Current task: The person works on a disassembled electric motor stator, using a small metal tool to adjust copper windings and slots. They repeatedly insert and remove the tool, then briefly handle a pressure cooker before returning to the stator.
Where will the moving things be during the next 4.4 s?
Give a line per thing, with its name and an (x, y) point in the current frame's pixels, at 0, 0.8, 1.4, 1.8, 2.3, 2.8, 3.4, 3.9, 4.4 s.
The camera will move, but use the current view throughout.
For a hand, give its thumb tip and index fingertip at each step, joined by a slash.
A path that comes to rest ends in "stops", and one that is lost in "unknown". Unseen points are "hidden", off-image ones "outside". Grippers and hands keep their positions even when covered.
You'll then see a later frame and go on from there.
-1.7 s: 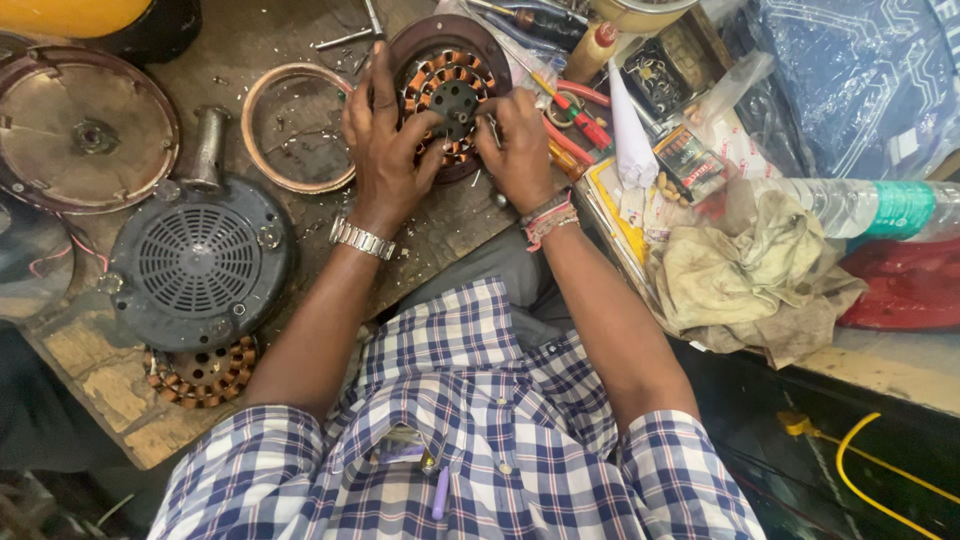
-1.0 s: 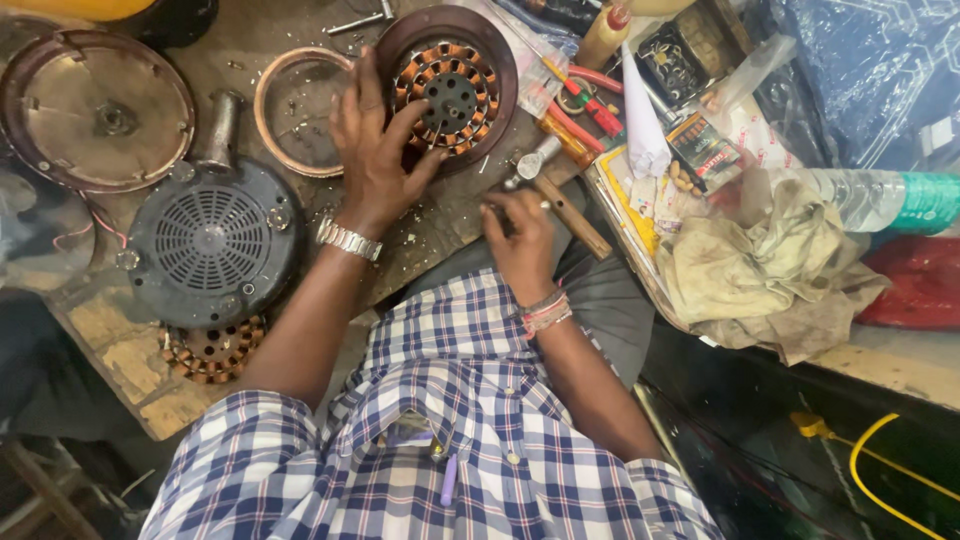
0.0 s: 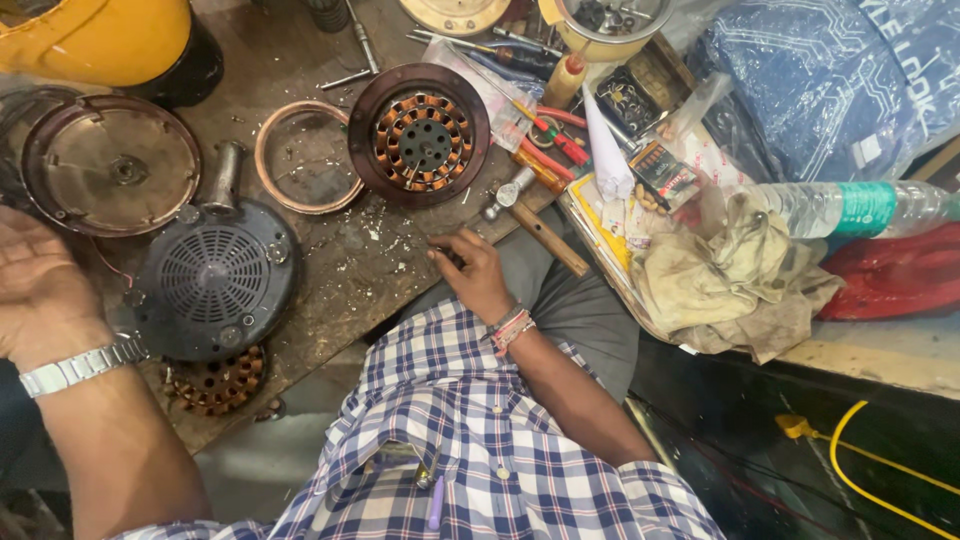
steel pressure cooker with black handle: (27, 252) (72, 216) (131, 228) (474, 207) (563, 185) (583, 196) (595, 200) (627, 198) (615, 131)
left hand: outside (154, 287)/(145, 252) (105, 232)/(134, 195) (365, 173)/(374, 132) (488, 181)/(483, 90) (549, 251)/(501, 144) (572, 270)/(525, 176) (600, 284)/(623, 254) (573, 178)/(580, 141)
right hand: (433, 256)/(433, 241) (548, 164)/(553, 156) (391, 322)/(404, 187) (582, 228)/(560, 181) (612, 227)/(569, 210) (664, 203)/(618, 172) (627, 188)/(586, 162) (627, 186)/(584, 158) (645, 173)/(599, 139)

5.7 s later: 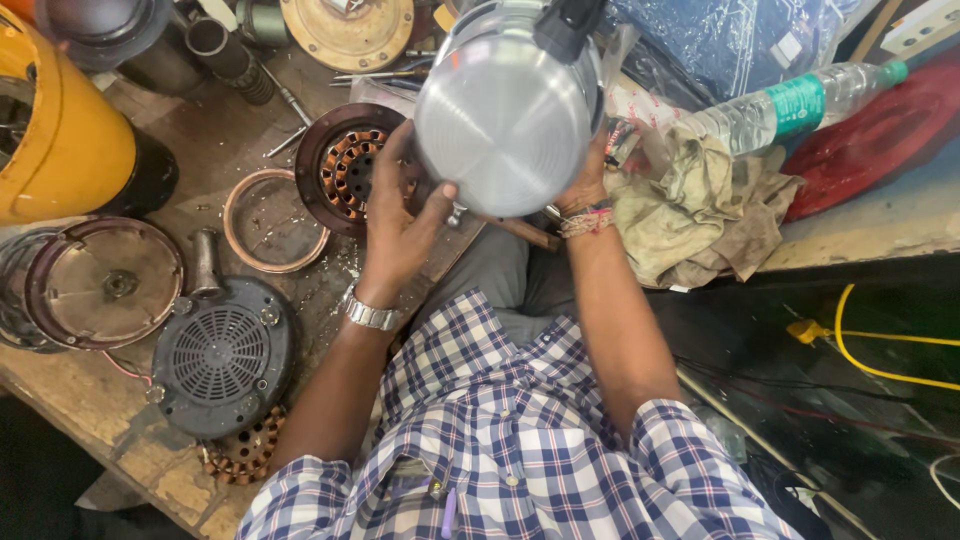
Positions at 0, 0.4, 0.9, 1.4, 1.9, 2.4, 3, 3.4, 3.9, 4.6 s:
steel pressure cooker with black handle: (506, 114) (482, 161) (465, 174) (496, 186) (500, 192) (504, 190) (524, 184) (575, 165) (611, 174) (505, 171)
left hand: (454, 184)/(406, 115) (379, 180)/(399, 146) (395, 180)/(424, 158) (411, 184)/(421, 145) (421, 184)/(433, 156) (429, 199)/(431, 162) (455, 226)/(450, 201) (534, 259)/(531, 217) (598, 351)/(631, 309) (519, 322)/(524, 283)
right hand: (590, 107)/(549, 92) (619, 88)/(561, 81) (547, 105)/(535, 83) (586, 140)/(578, 120) (589, 153)/(584, 129) (597, 152)/(596, 132) (623, 155)/(608, 136) (654, 169)/(665, 141) (610, 166)/(584, 150) (628, 147)/(622, 134)

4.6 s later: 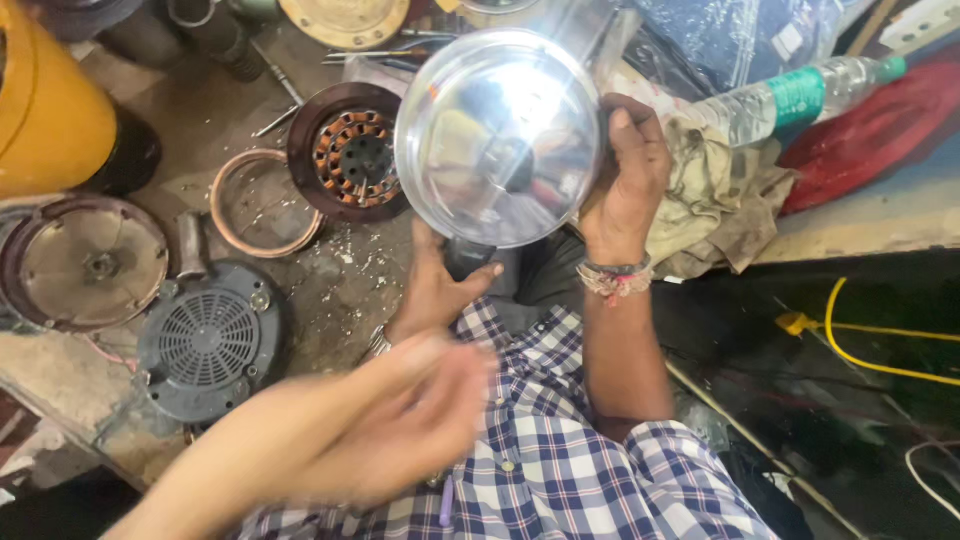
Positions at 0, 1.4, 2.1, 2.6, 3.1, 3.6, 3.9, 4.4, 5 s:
steel pressure cooker with black handle: (499, 138) (313, 126) (102, 254) outside stops
copper-wound stator in maroon housing: (355, 156) hidden (331, 162) (339, 161) (345, 159) stops
left hand: (506, 295)/(513, 250) (320, 275)/(321, 223) (322, 211)/(277, 188) (325, 156)/(277, 115) (320, 148)/(278, 117) (320, 150)/(277, 109) stops
right hand: (621, 125)/(615, 111) (525, 189)/(523, 175) (380, 267)/(370, 255) (384, 264)/(376, 256) stops

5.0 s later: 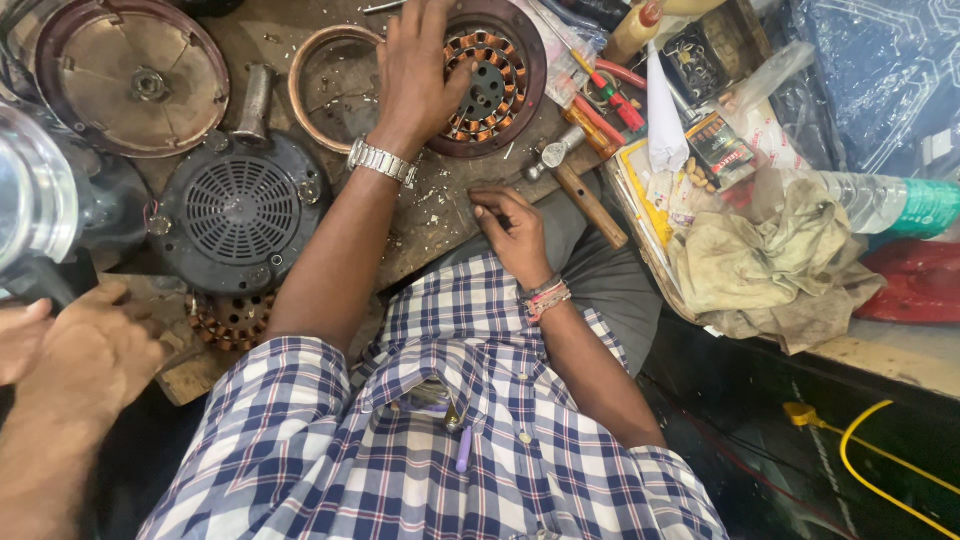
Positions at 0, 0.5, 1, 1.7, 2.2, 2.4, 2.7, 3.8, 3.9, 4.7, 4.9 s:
right hand: (479, 209)/(474, 198) (478, 209)/(474, 198) (479, 208)/(475, 199) (481, 207)/(475, 197) (480, 208)/(475, 197) (480, 208)/(475, 197) (481, 209)/(477, 197) (485, 206)/(482, 194) (496, 198)/(494, 184) (599, 98)/(613, 84) (599, 104)/(611, 90)

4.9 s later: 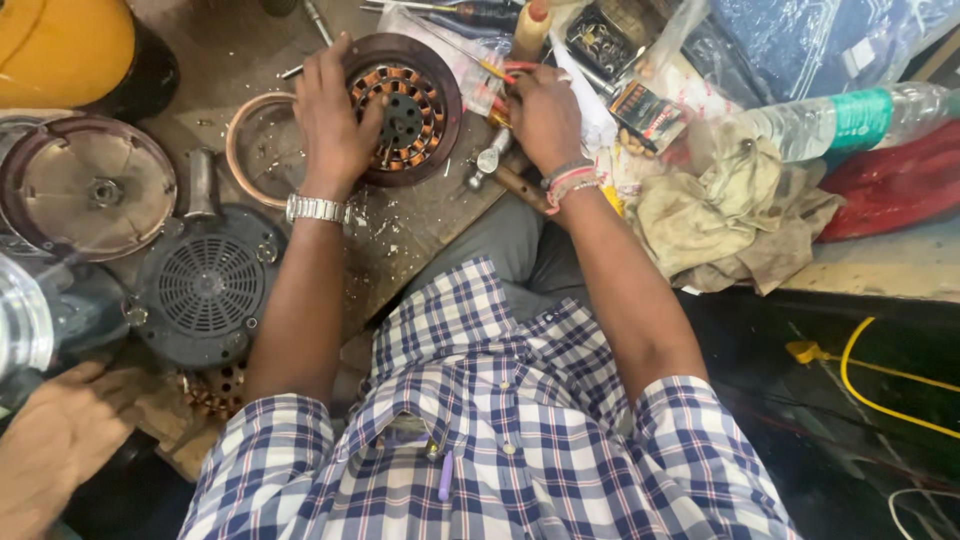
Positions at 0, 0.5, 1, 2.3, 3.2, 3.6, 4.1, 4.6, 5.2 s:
copper-wound stator in maroon housing: (398, 114) (389, 132) (389, 132) (418, 106) (404, 109) (399, 110) stops
small thin metal tool: hidden (482, 186) (460, 230) (466, 143) (455, 135) (450, 138) (439, 129) (422, 128) hidden
left hand: (381, 101)/(341, 32) (461, 170)/(457, 152) (455, 227)/(452, 220) (404, 145)/(399, 132) (388, 145)/(383, 134) (384, 141)/(379, 131) stops
right hand: (511, 97)/(518, 81) (484, 179)/(480, 170) (471, 250)/(483, 210) (477, 151)/(481, 139) (461, 143)/(466, 133) (461, 148)/(464, 137) (450, 138)/(452, 124) (431, 135)/(431, 126) (424, 130)/(420, 122)

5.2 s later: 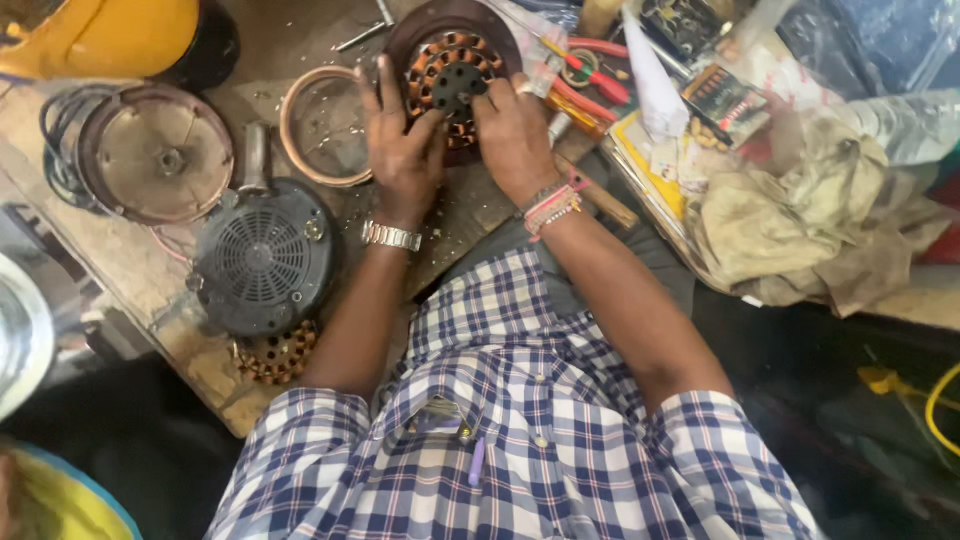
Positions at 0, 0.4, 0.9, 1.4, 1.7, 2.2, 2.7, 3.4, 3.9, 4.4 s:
small thin metal tool: hidden hidden hidden (506, 116) (502, 123) (497, 116) (473, 113) hidden hidden hidden
right hand: (479, 112)/(475, 104) (480, 114)/(478, 111) (483, 115)/(485, 108) (518, 128)/(521, 113) (512, 132)/(518, 118) (504, 125)/(507, 115) (482, 122)/(482, 109) (473, 119)/(472, 114) stops

